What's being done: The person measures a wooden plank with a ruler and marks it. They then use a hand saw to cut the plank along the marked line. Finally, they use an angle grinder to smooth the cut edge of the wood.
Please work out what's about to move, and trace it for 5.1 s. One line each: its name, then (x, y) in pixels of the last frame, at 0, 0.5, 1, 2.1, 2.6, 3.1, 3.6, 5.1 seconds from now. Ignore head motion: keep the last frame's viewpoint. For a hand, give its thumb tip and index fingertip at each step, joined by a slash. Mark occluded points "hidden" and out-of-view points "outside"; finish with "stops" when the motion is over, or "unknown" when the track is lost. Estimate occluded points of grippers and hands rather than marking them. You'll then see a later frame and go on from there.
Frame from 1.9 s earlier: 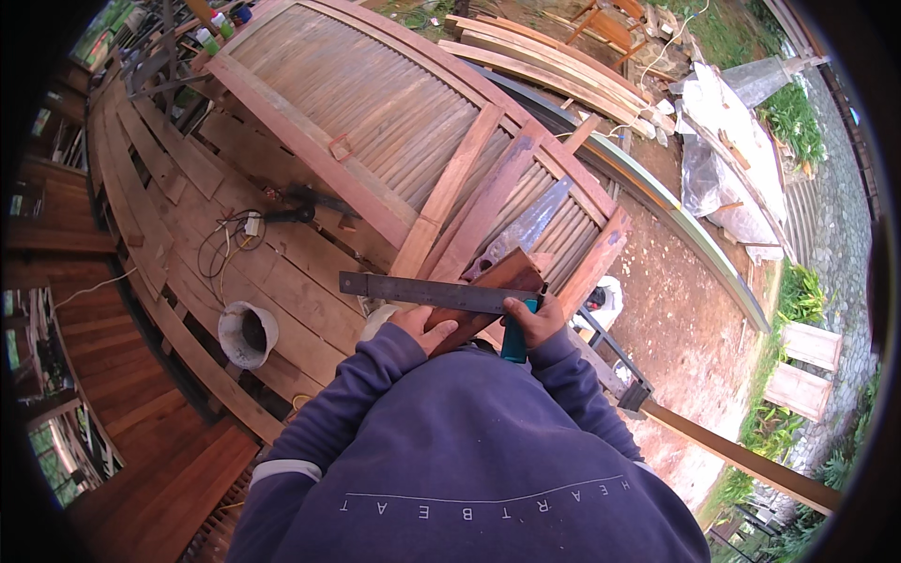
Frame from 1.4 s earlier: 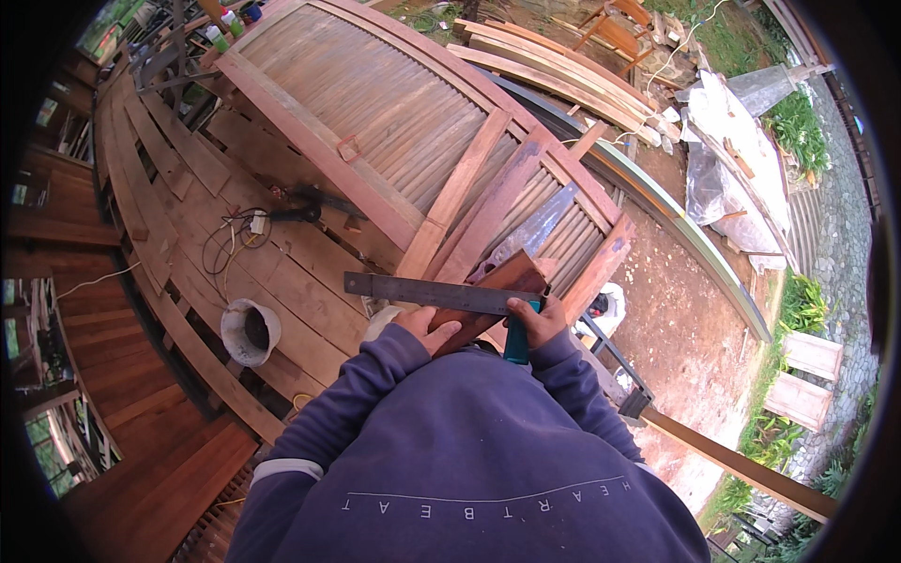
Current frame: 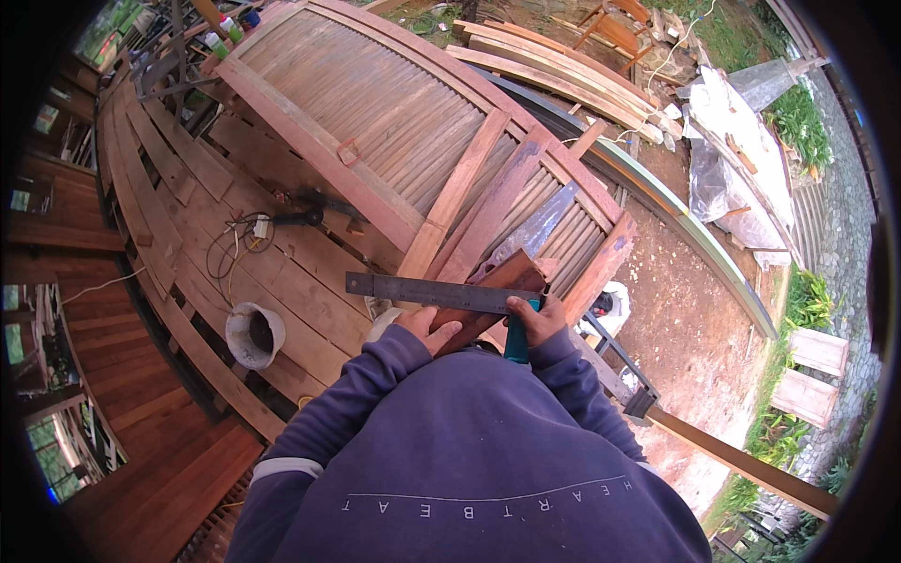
reddish-brown wooden plank: (469, 324) (467, 324) (466, 325) (464, 323) (463, 324) (445, 332) (420, 339) (412, 345)
left hand: (457, 324)/(435, 309) (455, 326)/(435, 310) (455, 325)/(433, 313) (450, 324)/(430, 314) (451, 324)/(431, 312) (433, 331)/(421, 318) (464, 294)/(453, 275) (456, 316)/(447, 294)
right hand: (513, 299)/(513, 297) (510, 301)/(513, 297) (510, 304)/(512, 298) (504, 303)/(508, 297) (504, 302)/(508, 298) (502, 302)/(502, 301) (498, 301)/(496, 303) (483, 314)/(483, 314)

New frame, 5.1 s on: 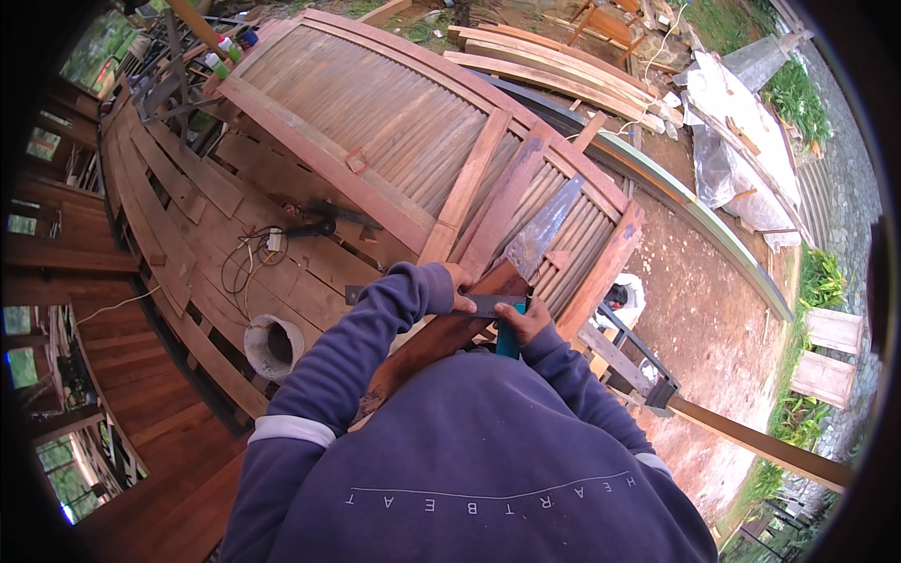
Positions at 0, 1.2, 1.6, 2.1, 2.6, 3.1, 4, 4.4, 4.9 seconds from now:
try square with teal handle: (484, 305) (480, 298) (478, 298) (478, 299) (478, 301) (476, 298) (474, 300) (473, 299) (457, 294)
dark pencil: hidden (520, 288) (504, 290) (497, 289) (487, 289) (497, 292) (475, 288) (475, 285) (508, 307)
left hand: (472, 310)/(463, 290) (465, 303)/(458, 283) (464, 303)/(456, 286) (465, 303)/(457, 290) (466, 306)/(458, 292) (465, 304)/(456, 288) (464, 304)/(455, 288) (464, 303)/(455, 289) (465, 279)/(449, 279)
right hand: (499, 306)/(498, 307) (538, 284)/(529, 287) (512, 293)/(510, 289) (503, 291)/(502, 288) (497, 290)/(496, 287) (509, 300)/(504, 293) (497, 294)/(487, 286) (498, 290)/(488, 284) (489, 309)/(491, 288)

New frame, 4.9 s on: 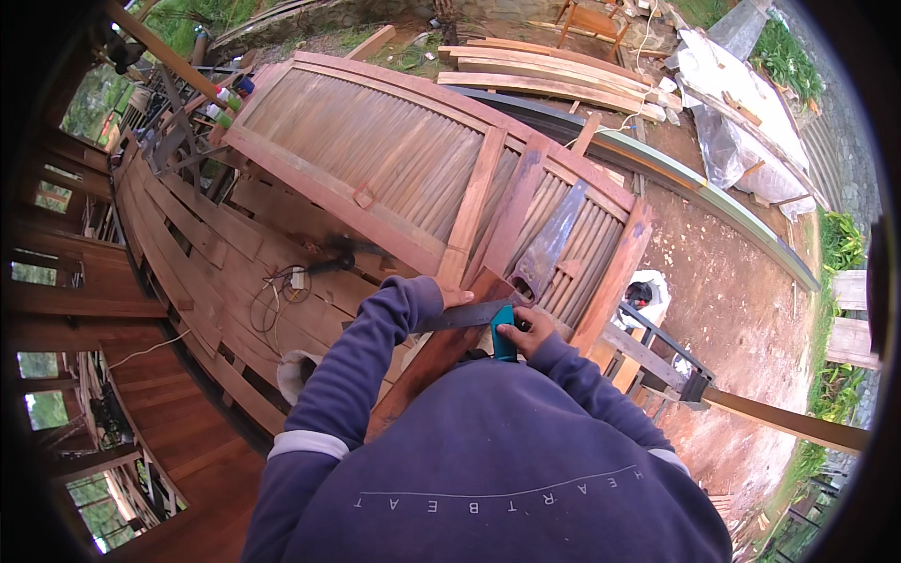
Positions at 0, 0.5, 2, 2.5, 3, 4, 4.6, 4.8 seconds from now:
reddish-brown wooden plank: (436, 356) (411, 355) (432, 330) (425, 350) (386, 388) (371, 401) (360, 399) (357, 402)
try square with teal handle: (472, 315) (553, 320) (565, 296) stops
dark pencil: (520, 324) hidden (585, 215) hidden hidden hidden hidden hidden
left hand: (474, 302)/(461, 303) (428, 276)/(420, 290) (444, 296)/(433, 303) (434, 308)/(424, 316) (372, 324)/(376, 332) (332, 376)/(330, 377) (365, 417)/(336, 389) (362, 418)/(338, 394)
right hand: (501, 328)/(502, 307) (608, 338)/(605, 331) (589, 244)/(589, 217) unknown

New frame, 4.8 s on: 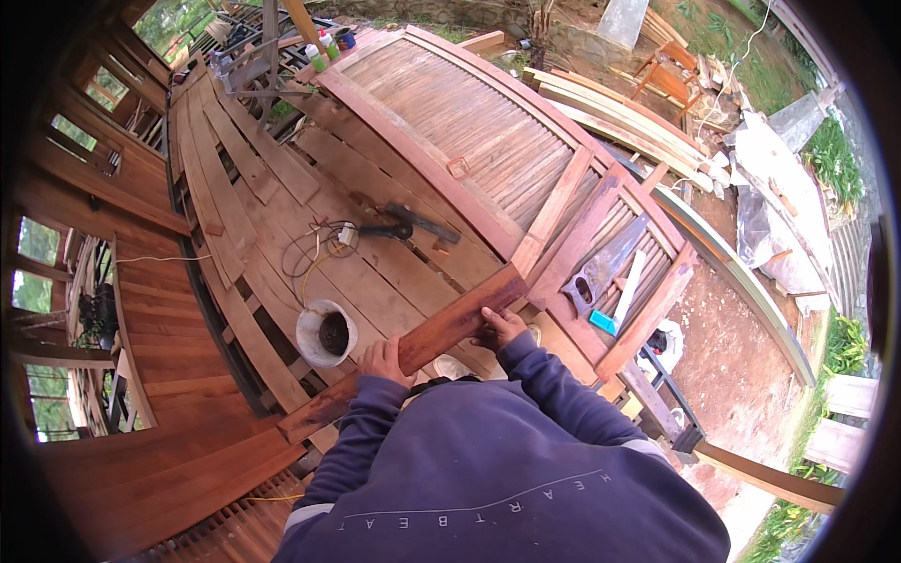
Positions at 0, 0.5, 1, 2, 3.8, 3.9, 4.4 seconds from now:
reddish-brown wooden plank: (415, 349) (404, 351) (399, 354) (388, 364) (265, 272) (259, 264) (219, 220)
hand saw with dark red handle: (605, 263) (605, 263) (605, 263) (608, 264) (332, 72) (323, 72) (152, 43)
left hand: (411, 369)/(398, 335) (403, 380)/(380, 350) (408, 373)/(382, 347) (411, 390)/(368, 388) (292, 301)/(281, 316) (286, 289)/(279, 304) (232, 246)/(227, 256)
right hand: (486, 308)/(481, 312) (503, 336)/(503, 341) (565, 351)/(569, 349) (567, 313)/(576, 297) (355, 93)/(358, 98) (346, 94)/(349, 98) (159, 85)/(168, 77)

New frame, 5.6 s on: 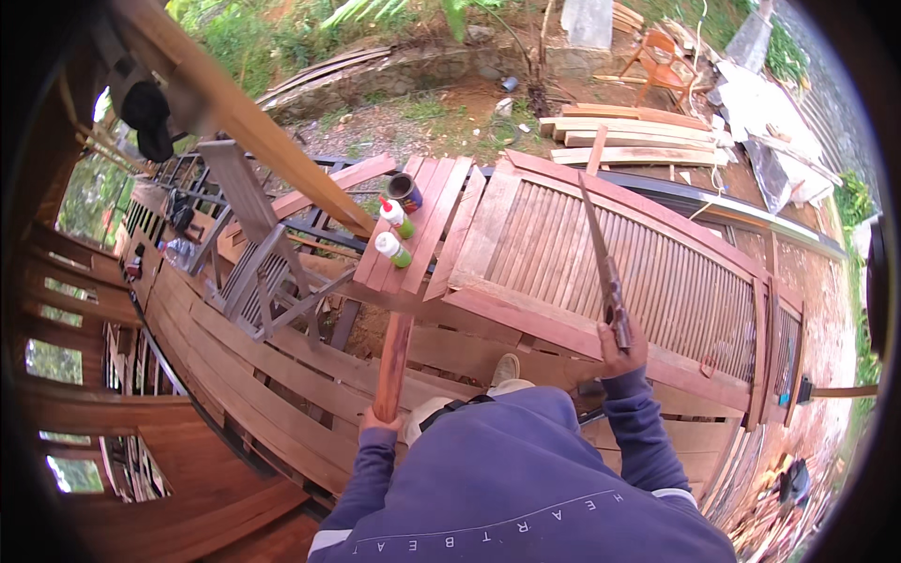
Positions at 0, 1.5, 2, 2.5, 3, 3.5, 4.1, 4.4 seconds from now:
reddish-brown wooden plank: (390, 373) (568, 264) stops
hand saw with dark red handle: (605, 270) (482, 464) (492, 462) (471, 449) (511, 466) (513, 466) (559, 396) (548, 376)
left hand: (403, 417)/(377, 406) (567, 274)/(580, 278) (532, 299)/(545, 293) (458, 296)/(457, 290) (447, 333)/(445, 329) (434, 382)/(435, 357) (522, 334)/(526, 331) (575, 313)/(584, 301)
right hand: (605, 326)/(612, 331) (433, 488)/(430, 492) (450, 478)/(451, 484) (445, 464)/(446, 470) (485, 481)/(485, 484) (486, 487)/(489, 489) (511, 434)/(510, 439) (505, 408)/(504, 411)

